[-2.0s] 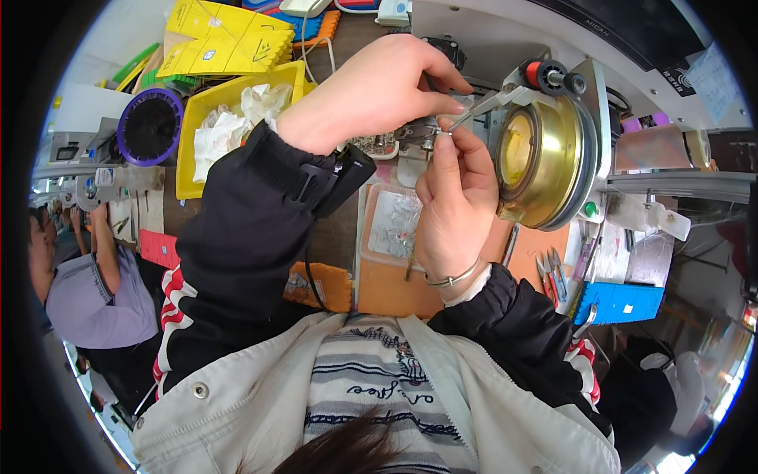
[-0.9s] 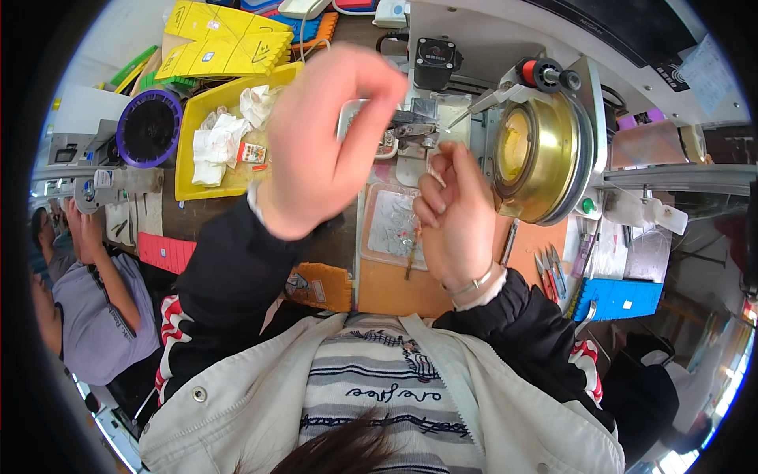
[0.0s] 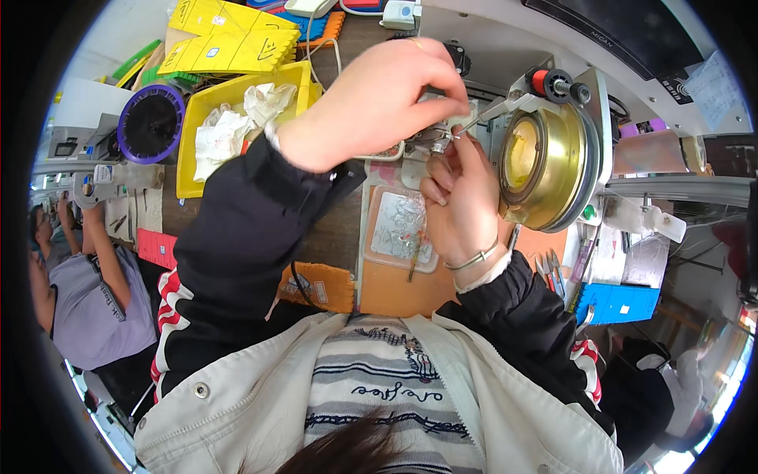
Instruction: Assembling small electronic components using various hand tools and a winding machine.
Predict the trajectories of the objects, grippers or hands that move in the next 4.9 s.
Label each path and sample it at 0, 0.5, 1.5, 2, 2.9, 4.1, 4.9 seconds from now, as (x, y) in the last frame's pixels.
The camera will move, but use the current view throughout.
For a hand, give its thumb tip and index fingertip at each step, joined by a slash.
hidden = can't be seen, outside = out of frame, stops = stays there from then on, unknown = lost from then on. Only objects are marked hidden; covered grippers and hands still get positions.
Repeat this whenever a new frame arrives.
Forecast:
thin brown stick tool: (418, 249) (418, 249) (418, 249) (418, 249) (463, 249) (450, 240) (427, 216)
left hand: (445, 110)/(458, 98) (403, 220)/(442, 202) (430, 181)/(447, 179) (422, 182)/(434, 183) (427, 187)/(436, 186) (427, 190)/(440, 186) (413, 180)/(425, 181)
right hand: (459, 130)/(451, 135) (452, 192)/(444, 198) (470, 243)/(464, 226) (444, 244)/(430, 226) (472, 250)/(466, 227) (463, 249)/(454, 210) (562, 239)/(589, 206)

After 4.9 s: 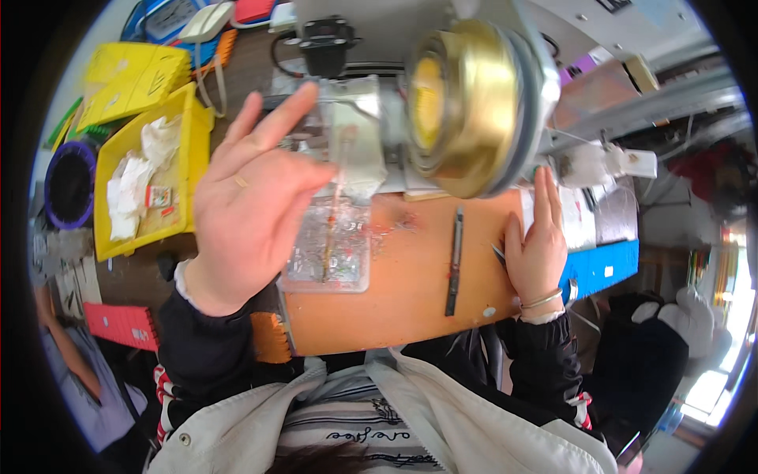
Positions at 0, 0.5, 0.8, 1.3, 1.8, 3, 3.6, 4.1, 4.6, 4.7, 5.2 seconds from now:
left hand: (305, 178)/(319, 175) (319, 188)/(335, 181) (324, 189)/(335, 181) (328, 185)/(336, 182) (330, 187)/(335, 183) (333, 200)/(336, 193) (327, 200)/(336, 192) (333, 197)/(337, 190) unknown
right hand: (518, 216)/(540, 169) (519, 217)/(548, 174) (520, 221)/(548, 181) (520, 214)/(537, 191) (514, 216)/(535, 191) (516, 211)/(532, 204) (518, 219)/(532, 209) (517, 225)/(529, 215) (516, 221)/(529, 212) (516, 223)/(529, 214) (519, 209)/(556, 167)

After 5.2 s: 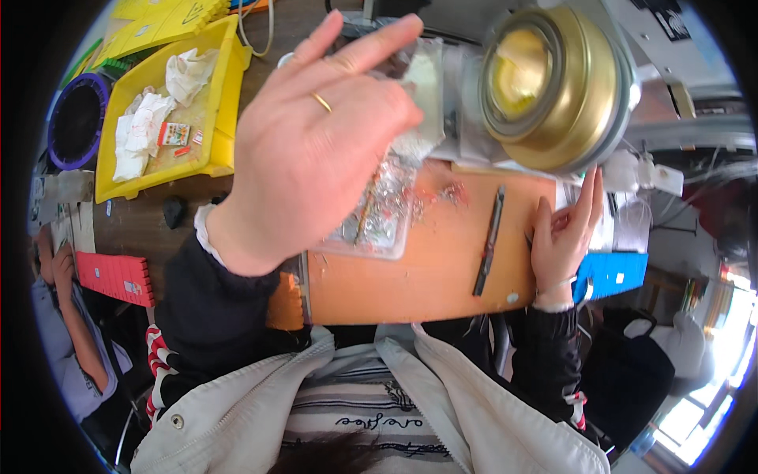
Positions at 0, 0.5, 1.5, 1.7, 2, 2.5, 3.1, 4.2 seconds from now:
black utility knife: (489, 241) (489, 241) (554, 212) (582, 229) (695, 265) (633, 235) (568, 125) (662, 290)
left hand: (382, 118)/(406, 116) (404, 116)/(409, 117) (399, 115)/(408, 114) (385, 116)/(402, 113) (388, 135)/(402, 130) (397, 170)/(414, 146) (408, 184)/(418, 155) (409, 207)/(426, 185)
right hand: (550, 202)/(593, 167) (498, 262)/(515, 236) (540, 219)/(538, 206) (566, 228)/(563, 217) (692, 270)/(694, 234) (600, 194)/(638, 154) (517, 107)/(529, 76) (649, 264)/(654, 254)

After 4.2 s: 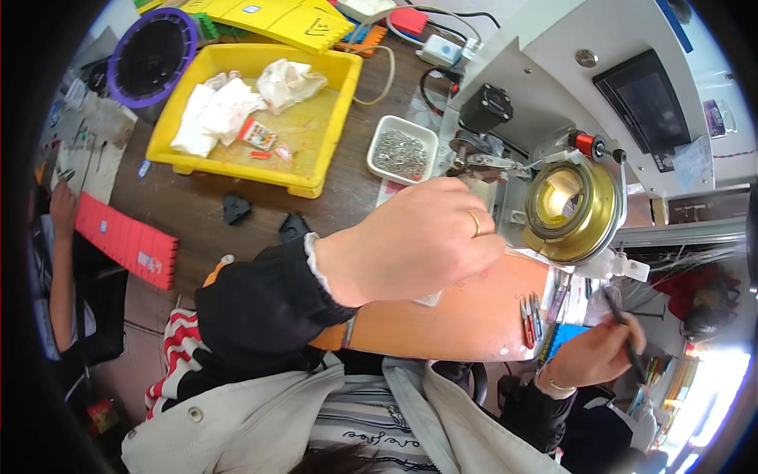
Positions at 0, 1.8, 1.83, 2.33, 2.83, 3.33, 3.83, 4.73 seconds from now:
black utility knife: (623, 334) (527, 290) stops
red-handled thread snips: (527, 325) (527, 325) (527, 325) (565, 327) (521, 238) (513, 218) (509, 210) hidden
left hand: (474, 264)/(487, 251) (336, 58)/(328, 56) (352, 55)/(342, 53) (478, 152)/(487, 134) (478, 147)/(477, 134) (509, 148)/(503, 145) (511, 160)/(505, 156) outside
right hand: (615, 322)/(619, 315) (532, 325)/(547, 309) (529, 322)/(542, 308) (571, 323)/(563, 318) (535, 211)/(501, 239) (527, 199)/(505, 227) (520, 197)/(508, 229) (557, 322)/(549, 304)

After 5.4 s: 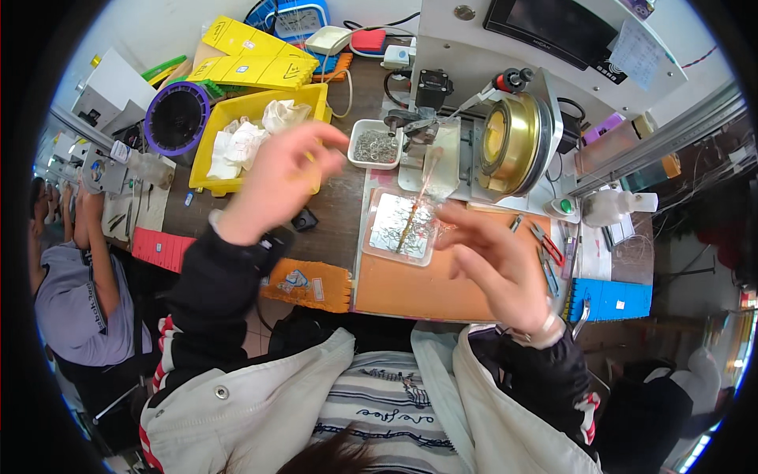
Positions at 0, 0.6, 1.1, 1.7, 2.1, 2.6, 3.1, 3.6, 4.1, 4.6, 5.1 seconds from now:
small white glue bottle: (640, 203) (640, 203) (640, 203) (640, 203) (640, 203) (644, 205) (642, 260) (527, 215) (526, 217) (525, 217) (520, 212)
small metal hook with line: hidden (438, 126) (444, 129) (457, 174) (465, 182) (453, 185) (464, 186) (462, 193) (465, 199) stops
left hand: (334, 158)/(335, 151) (401, 138)/(418, 155) (426, 114)/(423, 111) (444, 177)/(448, 168) (446, 181)/(460, 177) (441, 181)/(445, 177) (441, 192)/(444, 179) (439, 206)/(452, 192) (452, 210)/(454, 192) stops
right hand: (455, 247)/(446, 211) (446, 125)/(441, 131) (452, 126)/(446, 133) (460, 175)/(453, 180) (502, 239)/(495, 224) (643, 203)/(640, 205) (671, 288)/(664, 239) (567, 283)/(581, 218) (563, 288)/(579, 230) (559, 287)/(577, 229) (554, 289)/(570, 229)

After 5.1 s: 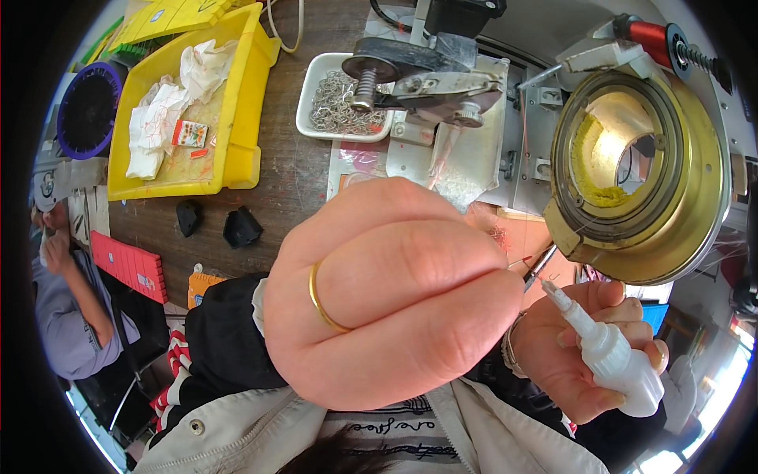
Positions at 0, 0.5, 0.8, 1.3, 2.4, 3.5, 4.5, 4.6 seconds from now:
black utility knife: (538, 268) (538, 268) (538, 268) (538, 268) (538, 268) (538, 268) (601, 370) (604, 390)
small white glue bottle: (614, 358) (611, 356) (612, 357) (613, 357) (663, 447) (706, 253) stops
small metal hook with line: (520, 260) (519, 259) (522, 261) hidden (499, 229) (507, 223) (528, 232) (528, 233)
right hand: (593, 425)/(651, 351) (602, 417)/(655, 343) (601, 418)/(655, 343) (604, 417)/(657, 343) (604, 402)/(676, 357) (657, 282)/(667, 272) (620, 359)/(598, 352) (623, 379)/(596, 363)

